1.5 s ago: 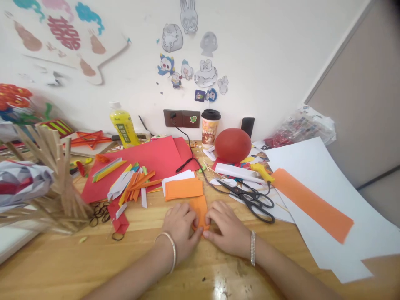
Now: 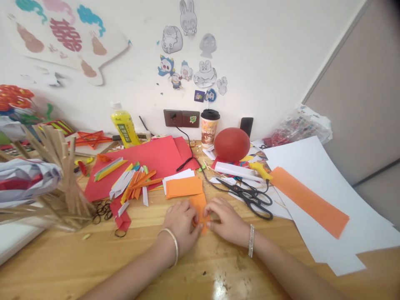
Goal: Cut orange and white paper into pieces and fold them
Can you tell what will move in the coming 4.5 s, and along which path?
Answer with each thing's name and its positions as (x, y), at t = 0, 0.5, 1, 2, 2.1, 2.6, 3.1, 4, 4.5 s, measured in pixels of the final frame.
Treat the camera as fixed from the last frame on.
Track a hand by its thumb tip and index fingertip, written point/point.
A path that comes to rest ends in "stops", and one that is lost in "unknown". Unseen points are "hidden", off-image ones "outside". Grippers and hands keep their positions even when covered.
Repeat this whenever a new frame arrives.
small orange paper piece: (199, 213) (199, 213) (205, 226) (201, 219) (200, 219) (201, 213) (201, 220) stops
left hand: (200, 223)/(197, 225) (195, 220)/(192, 218) (184, 232)/(200, 232) (197, 230)/(198, 237) (198, 227)/(199, 233) (193, 220)/(195, 225) (197, 227)/(200, 236) (197, 225)/(197, 230) (200, 225)/(195, 230)
right hand: (211, 221)/(207, 218) (204, 233)/(204, 219) (225, 207)/(220, 202) (206, 231)/(206, 232) (206, 233)/(204, 231) (208, 232)/(206, 228) (208, 229)/(209, 232) (205, 229)/(208, 227) (206, 226)/(208, 227)

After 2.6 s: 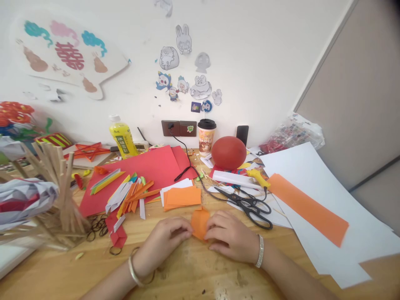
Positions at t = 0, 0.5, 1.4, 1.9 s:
left hand: (191, 234)/(194, 238) (196, 241)/(199, 251) (195, 238)/(196, 244) (200, 238)/(194, 244)

